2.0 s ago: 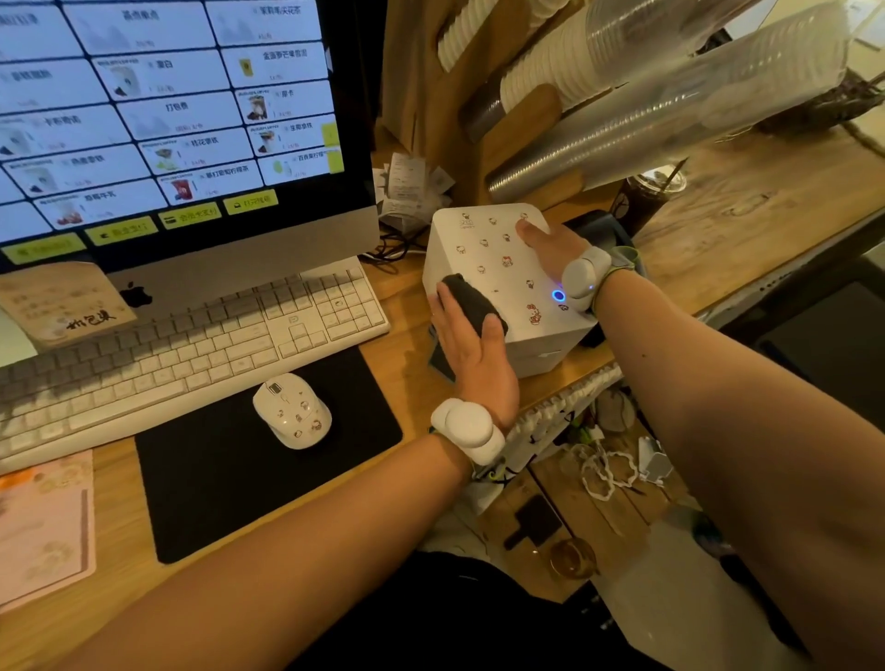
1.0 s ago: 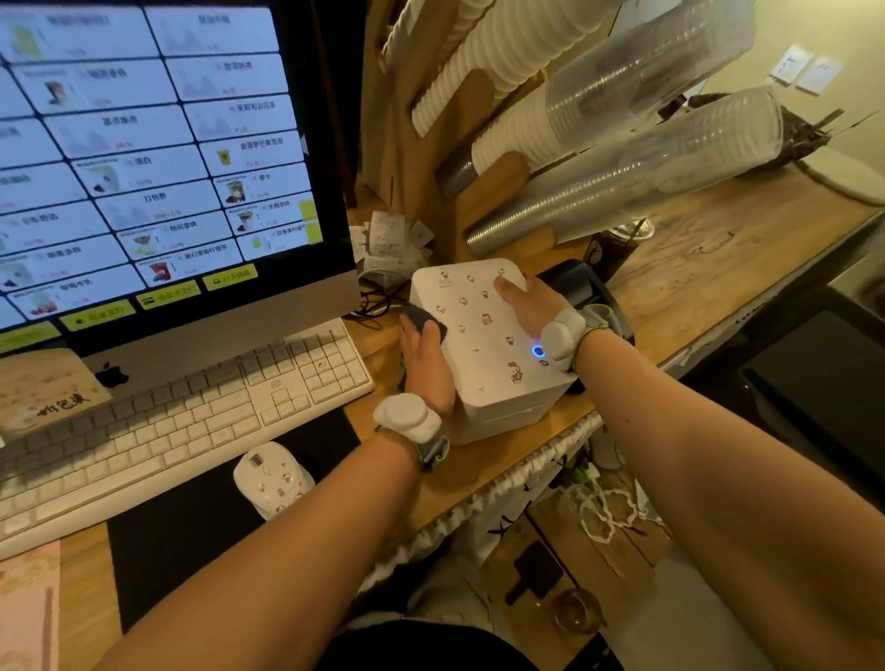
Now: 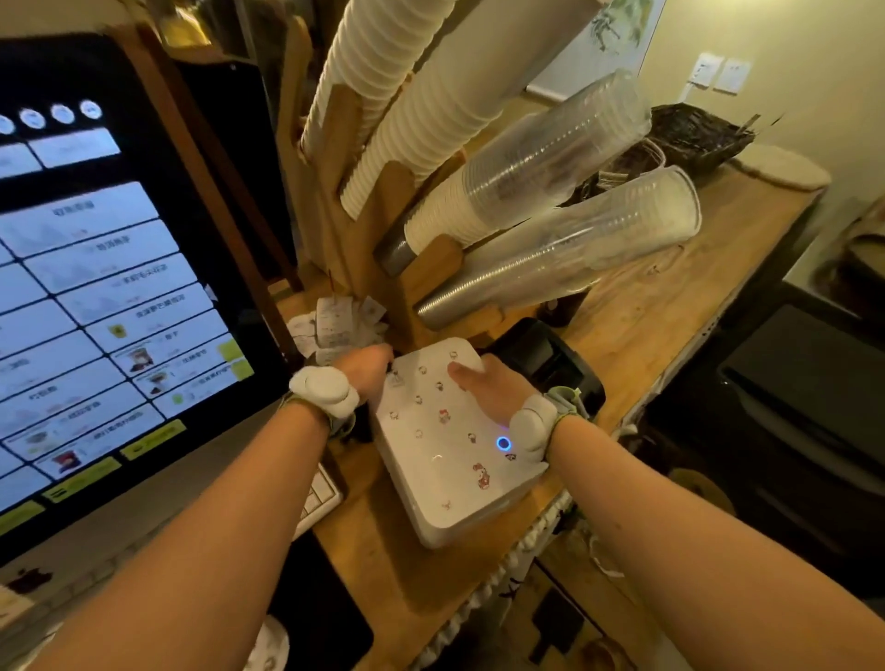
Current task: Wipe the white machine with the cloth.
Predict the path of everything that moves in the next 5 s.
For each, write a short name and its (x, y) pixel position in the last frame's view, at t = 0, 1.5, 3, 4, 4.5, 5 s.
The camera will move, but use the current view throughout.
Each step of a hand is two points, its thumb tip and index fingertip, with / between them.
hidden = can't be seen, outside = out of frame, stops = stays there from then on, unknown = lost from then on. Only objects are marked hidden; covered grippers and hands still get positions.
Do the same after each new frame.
dark grey cloth: (387, 367) (396, 368) (436, 368) (468, 363) (482, 370) (506, 402)
white box-shaped machine with stickers: (449, 437) (447, 440) (453, 460) (453, 443) stops
left hand: (386, 365)/(387, 370) (434, 321)/(424, 331) (449, 430)/(428, 401) (446, 422)/(418, 394) stops
right hand: (453, 360)/(467, 368) (449, 371)/(453, 372) (448, 360)/(435, 333) (464, 360)/(459, 369) (481, 363)/(471, 377) (502, 393)/(487, 407)

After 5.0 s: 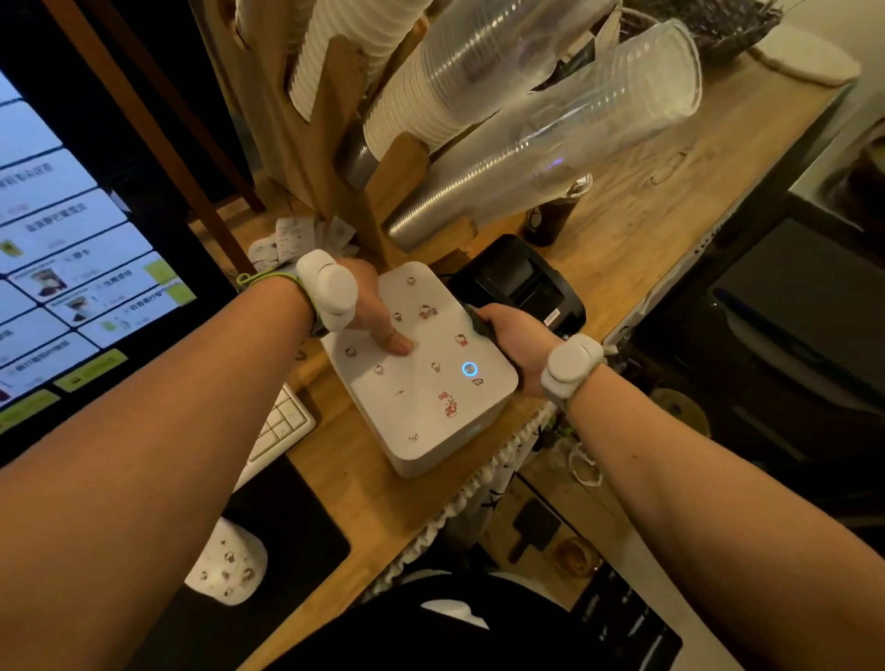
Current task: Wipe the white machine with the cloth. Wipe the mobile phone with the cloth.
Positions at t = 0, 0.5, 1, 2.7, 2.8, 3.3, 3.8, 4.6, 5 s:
dark grey cloth: (480, 325) (505, 400) (475, 345) (404, 354) (417, 330) (542, 322) (581, 312) (578, 324) (563, 310)
white box-shaped machine with stickers: (420, 367) (419, 371) (407, 374) (411, 388) (406, 386) (422, 374) (444, 367) (452, 362) (454, 368)
left hand: (410, 348)/(385, 322) (411, 349)/(386, 326) (411, 348)/(390, 321) (335, 341)/(334, 369) (338, 342)/(334, 367) (415, 343)/(371, 334) (441, 341)/(370, 319) (449, 338)/(395, 322) (421, 272)/(395, 267)
right hand: (474, 316)/(460, 331) (511, 364)/(488, 372) (481, 352)/(482, 312) (409, 394)/(359, 361) (440, 358)/(399, 326) (551, 279)/(525, 284) (551, 274)/(552, 278) (546, 280)/(546, 282) (524, 272)/(522, 271)

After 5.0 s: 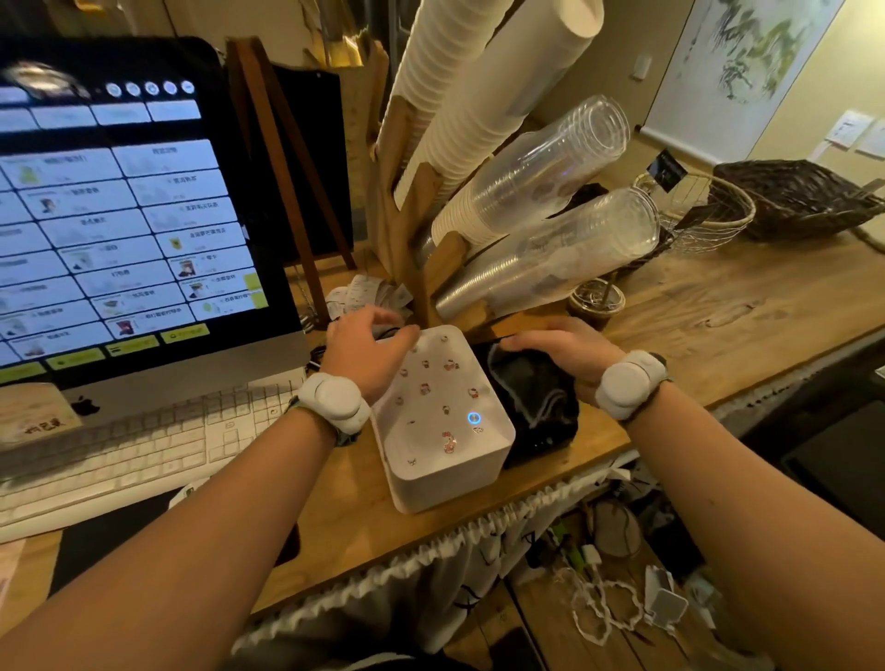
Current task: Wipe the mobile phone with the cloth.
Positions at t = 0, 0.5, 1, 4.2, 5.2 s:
dark grey cloth: (534, 392) (368, 382) (162, 423) outside outside
left hand: (420, 326)/(406, 319) (361, 352)/(353, 348) (136, 362)/(150, 382) outside outside
right hand: (502, 347)/(510, 350) (366, 325)/(353, 338) (181, 375)/(180, 387) outside outside

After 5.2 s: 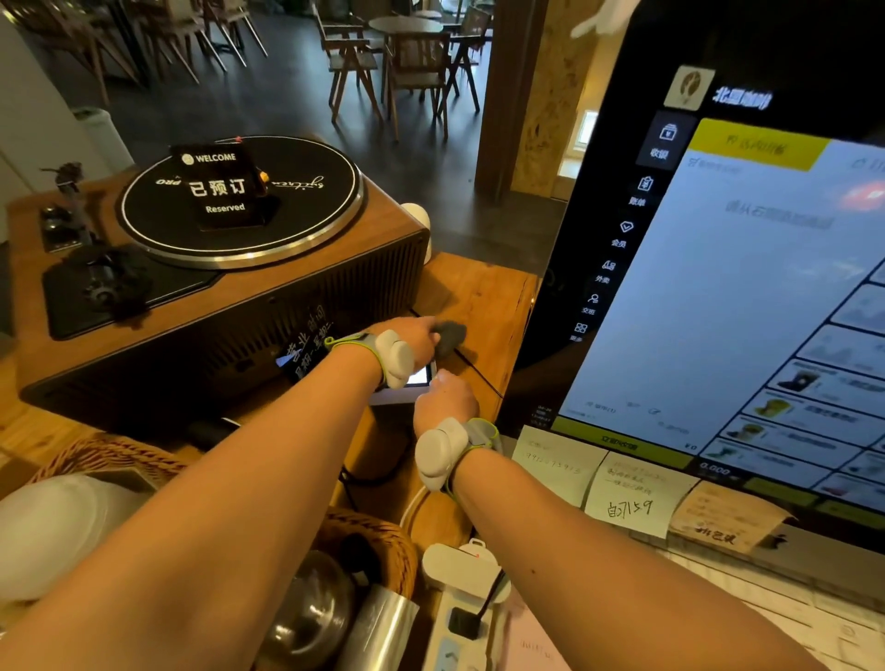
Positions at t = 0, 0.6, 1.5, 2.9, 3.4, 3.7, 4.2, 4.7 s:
dark grey cloth: (444, 338) (430, 354) (422, 362) (411, 349) (422, 351) (428, 352) (426, 358) (406, 385)
left hand: (434, 337)/(429, 337) (403, 370)/(416, 333) (404, 409)/(431, 357) (377, 364)/(356, 337) (379, 378)/(393, 377) (380, 370)/(374, 349) (381, 373)/(376, 354) (377, 368)/(385, 341)
right hand: (435, 390)/(432, 387) (429, 386)/(432, 381) (440, 384)/(434, 379) (411, 363)/(433, 337) unknown

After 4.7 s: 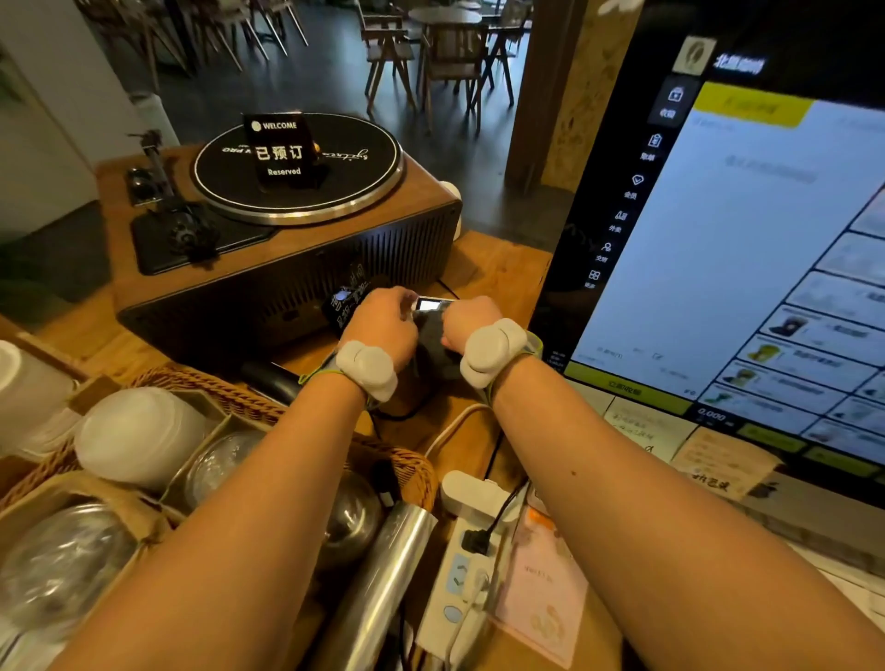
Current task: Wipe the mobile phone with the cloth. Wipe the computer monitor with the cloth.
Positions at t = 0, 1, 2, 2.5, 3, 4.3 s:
dark grey cloth: (434, 336) (434, 332) (443, 317) (435, 317) (426, 317) outside
left hand: (409, 321)/(416, 298) (441, 366)/(441, 332) (427, 310)/(420, 289) unknown
right hand: (455, 318)/(457, 318) (453, 317)/(456, 327) (455, 333)/(463, 346) unknown

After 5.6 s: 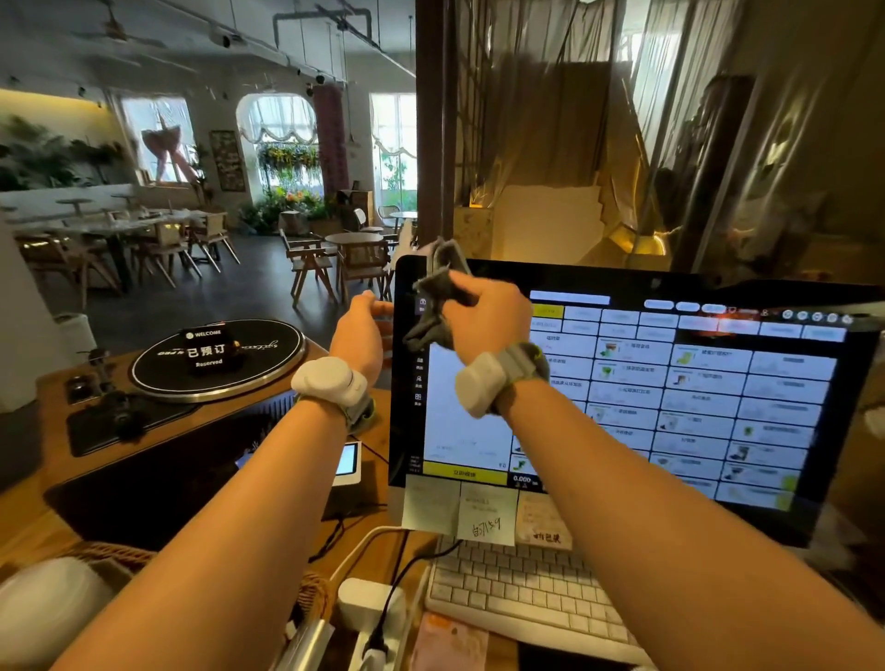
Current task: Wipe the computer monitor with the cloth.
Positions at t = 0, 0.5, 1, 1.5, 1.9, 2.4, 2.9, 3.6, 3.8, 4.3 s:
dark grey cloth: (437, 293) (447, 389) (465, 449) (520, 325) (528, 353) (529, 463) (571, 356) (608, 357) (589, 457) (643, 381)
left hand: (370, 294)/(403, 318) (384, 290)/(406, 312) (427, 259)/(453, 242) (469, 253)/(491, 256) (467, 254)/(489, 244) (488, 245)/(508, 251) (509, 261)/(520, 259) (538, 256)/(554, 260) (551, 268)/(565, 258) (597, 284)/(608, 268)
right hand: (455, 301)/(447, 269) (463, 393)/(450, 365) (471, 452)/(461, 435) (531, 328)/(525, 312) (536, 351)/(531, 344) (537, 466)/(520, 444) (580, 354)/(574, 341) (619, 358)/(612, 344) (594, 456)/(591, 439) (648, 380)/(651, 363)

